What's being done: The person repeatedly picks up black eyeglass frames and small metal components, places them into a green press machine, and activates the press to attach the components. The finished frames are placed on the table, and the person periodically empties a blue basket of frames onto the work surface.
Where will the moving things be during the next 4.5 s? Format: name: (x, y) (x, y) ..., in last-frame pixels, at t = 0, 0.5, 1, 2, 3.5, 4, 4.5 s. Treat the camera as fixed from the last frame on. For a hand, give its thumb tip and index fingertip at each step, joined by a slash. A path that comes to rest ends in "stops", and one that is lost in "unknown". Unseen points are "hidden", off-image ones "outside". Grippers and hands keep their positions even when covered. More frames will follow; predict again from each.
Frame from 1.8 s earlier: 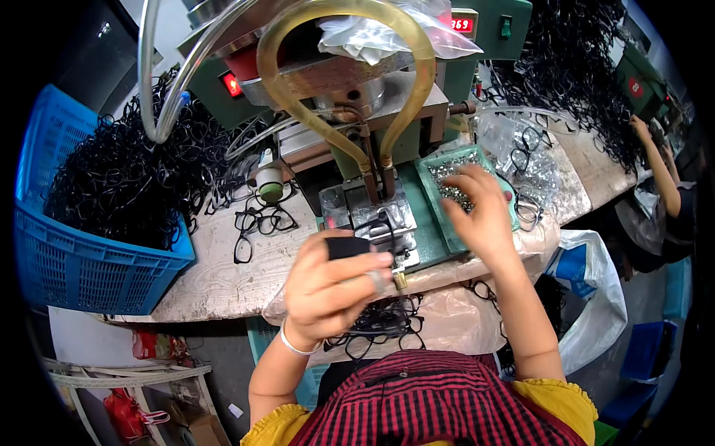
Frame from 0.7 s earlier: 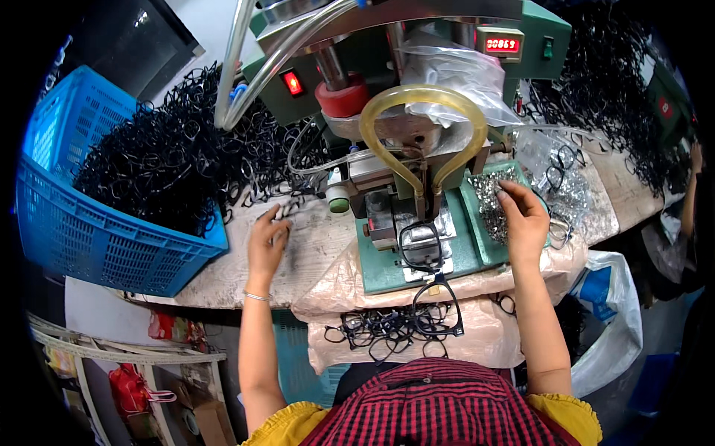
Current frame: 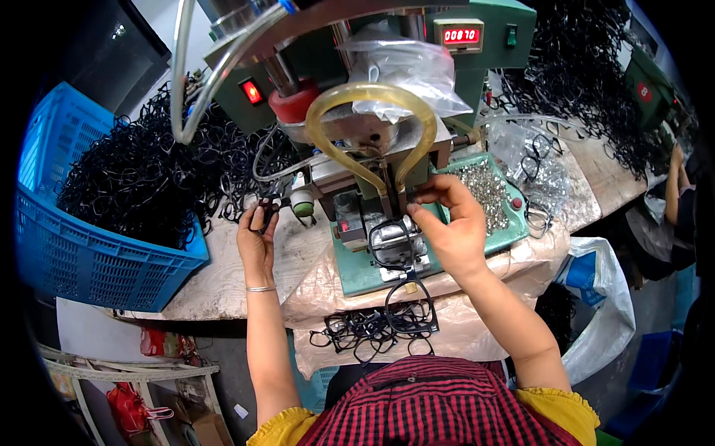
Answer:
black eyeglass frame: (264, 214) (257, 234) (400, 273) (419, 274) hidden hidden hidden
black eyeglass frame: hidden (312, 271) (312, 271) (264, 224) (349, 275) hidden hidden
black eyeglass frame: hidden hidden hidden hidden hidden (286, 212) (248, 264)
left hand: (255, 206)/(256, 198) (240, 221)/(249, 223) (394, 287)/(405, 279) (265, 223)/(264, 216) (393, 302)/(395, 287) (318, 221)/(317, 215) (245, 261)/(243, 256)
right hand: (412, 206)/(422, 181) (411, 240)/(413, 194) (467, 201)/(472, 197) (512, 240)/(514, 235) (455, 207)/(452, 197) (480, 179)/(483, 169) (518, 231)/(520, 223)

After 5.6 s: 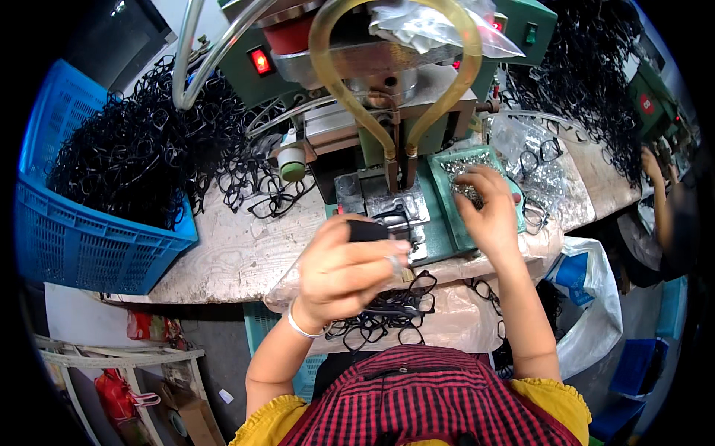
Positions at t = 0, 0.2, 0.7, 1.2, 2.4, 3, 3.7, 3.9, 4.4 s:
black eyeglass frame: (397, 254) (406, 258) (412, 261) (412, 261) hidden hidden hidden hidden hidden
black eyeglass frame: (274, 204) (274, 204) (274, 204) (279, 194) (309, 205) (303, 172) (305, 215) (309, 260) (286, 175)
left hand: (388, 269)/(394, 262) (405, 274)/(410, 268) (265, 280)/(261, 269) (285, 193)/(287, 191) (289, 240)/(289, 221) (261, 190)/(268, 172) (273, 228)/(277, 221) (317, 269)/(317, 259) (276, 197)/(274, 185)
right hand: (464, 201)/(466, 184) (478, 195)/(481, 188) (503, 192)/(502, 184) (492, 195)/(493, 187) (397, 200)/(415, 159) (413, 196)/(431, 158) (489, 184)/(489, 181) (453, 190)/(455, 182) (404, 200)/(422, 172)

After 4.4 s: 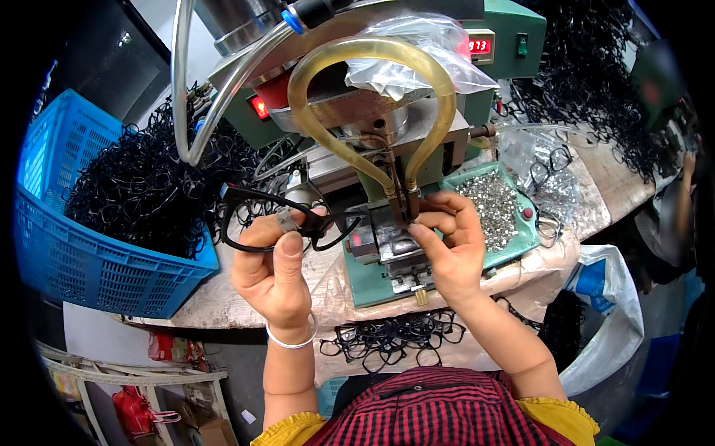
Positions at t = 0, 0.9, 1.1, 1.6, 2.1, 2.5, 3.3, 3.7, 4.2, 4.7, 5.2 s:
black eyeglass frame: (290, 221) (414, 285) (417, 286) (419, 290) (419, 290) (419, 290) hidden hidden hidden hidden hidden
black eyeglass frame: hidden (277, 231) (277, 231) (277, 231) (277, 231) (263, 231) (332, 283) (412, 289) stops
black eyeglass frame: hidden hidden hidden hidden hidden hidden (268, 231) (268, 231) (268, 231) (268, 230) (293, 242)
left hand: (286, 237)/(284, 226) (408, 304)/(417, 298) (410, 304)/(419, 295) (319, 433)/(352, 401) (277, 227)/(252, 219) (271, 222)/(257, 221) (352, 283)/(345, 281) (414, 297)/(415, 292) (248, 250)/(243, 236) (259, 242)/(253, 226) (296, 241)/(298, 235)
right hand: (412, 229)/(428, 200) (470, 164)/(466, 165) (520, 195)/(517, 187) (527, 199)/(528, 192) (478, 190)/(479, 183) (488, 242)/(487, 232) (434, 237)/(435, 204) (470, 222)/(471, 214) (500, 197)/(503, 190) (536, 247)/(540, 238) (425, 221)/(440, 186)

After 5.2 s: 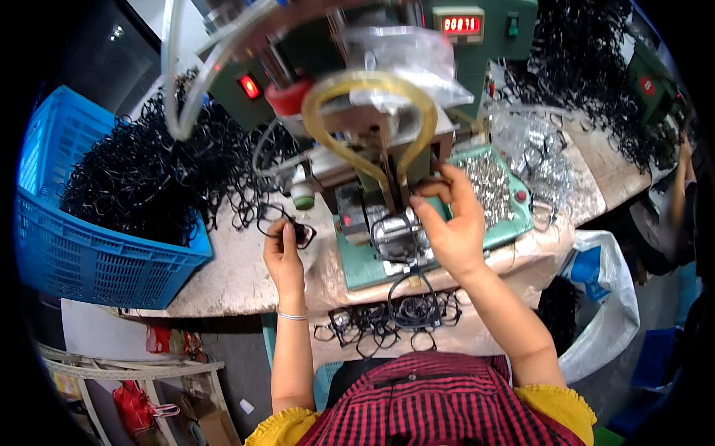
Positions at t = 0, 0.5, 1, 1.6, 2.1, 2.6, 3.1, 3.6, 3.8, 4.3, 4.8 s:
black eyeglass frame: (285, 226) (278, 224) (265, 206) (403, 269) (408, 272) (408, 272) (408, 272) hidden hidden hidden hidden
black eyeglass frame: hidden hidden hidden (261, 214) (261, 214) (271, 231) (288, 237) (269, 235) (402, 272) stops
left hand: (288, 225)/(290, 219) (302, 235)/(289, 223) (290, 212)/(277, 202) (408, 278)/(416, 272) (254, 264)/(249, 259) (278, 229)/(273, 227) (284, 232)/(287, 232) (284, 249)/(285, 231) (400, 289)/(403, 277) (384, 295)/(382, 286) (269, 247)/(262, 244)
right hand: (417, 202)/(432, 166) (402, 210)/(420, 164) (408, 203)/(426, 155) (473, 185)/(475, 180) (519, 189)/(517, 183) (520, 220)/(521, 213) (415, 202)/(427, 171) (409, 223)/(423, 170) (477, 197)/(480, 183) (480, 178)/(479, 168) (483, 184)/(482, 175)

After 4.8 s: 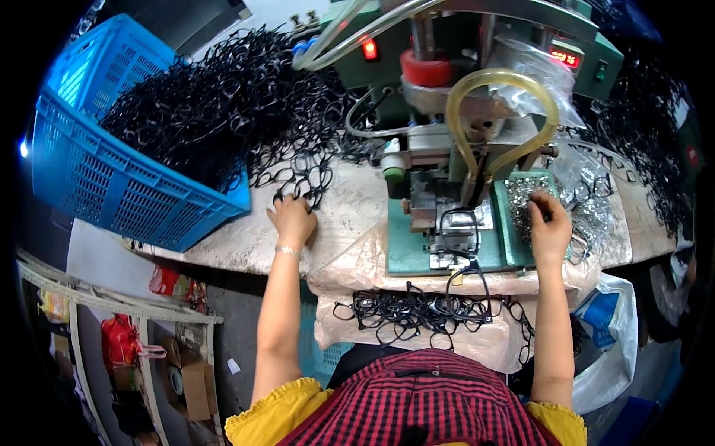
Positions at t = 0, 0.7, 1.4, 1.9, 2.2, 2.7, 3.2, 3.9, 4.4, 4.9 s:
black eyeglass frame: (302, 197) (358, 239) (393, 246) (430, 220) (469, 254) (465, 266) (465, 266) (465, 266) hidden hidden
black eyeglass frame: hidden (308, 196) (308, 196) (308, 196) (308, 196) (308, 196) (327, 195) (318, 193) (390, 246) (456, 267)
left hand: (312, 215)/(305, 211) (340, 222)/(350, 232) (325, 235)/(353, 242) (434, 218)/(418, 239) (489, 313)/(469, 299) (399, 279)/(388, 263) (305, 181)/(312, 171) (318, 196)/(323, 195) (425, 251)/(430, 243) (462, 283)/(468, 271)
right hand: (536, 206)/(536, 197) (484, 207)/(498, 184) (477, 205)/(485, 188) (485, 234)/(507, 187) (532, 221)/(538, 214) (545, 220)/(544, 210) (543, 211)/(545, 202) (482, 208)/(492, 191) (495, 226)/(496, 195) (516, 209)/(516, 201)

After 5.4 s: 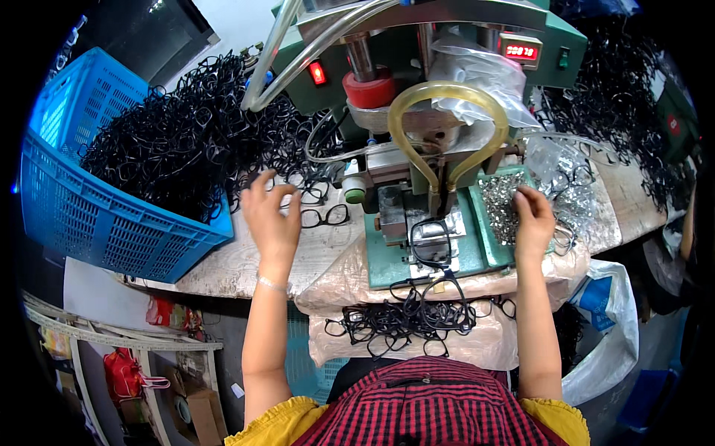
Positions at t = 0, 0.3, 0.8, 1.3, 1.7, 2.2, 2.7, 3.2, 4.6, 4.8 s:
black eyeglass frame: (323, 216) (327, 214) (303, 220) (340, 175) (439, 272) (440, 273) (440, 273) (440, 273) hidden hidden
black eyeglass frame: hidden hidden hidden (342, 214) (342, 214) (342, 214) (333, 213) (301, 212) (444, 269) (442, 270)
left hand: (293, 194)/(289, 190) (319, 217)/(314, 223) (301, 228)/(304, 229) (345, 191)/(334, 172) (436, 290)/(439, 278) (417, 291)/(423, 278) (338, 208)/(332, 206) (299, 205)/(294, 208) (429, 288)/(441, 277) (431, 287)/(444, 277)
right hand: (521, 195)/(520, 188) (527, 223)/(527, 216) (531, 232)/(528, 224) (442, 211)/(458, 180) (525, 202)/(533, 178) (516, 216)/(520, 211) (516, 213)/(517, 208) (509, 211)/(512, 208) stops

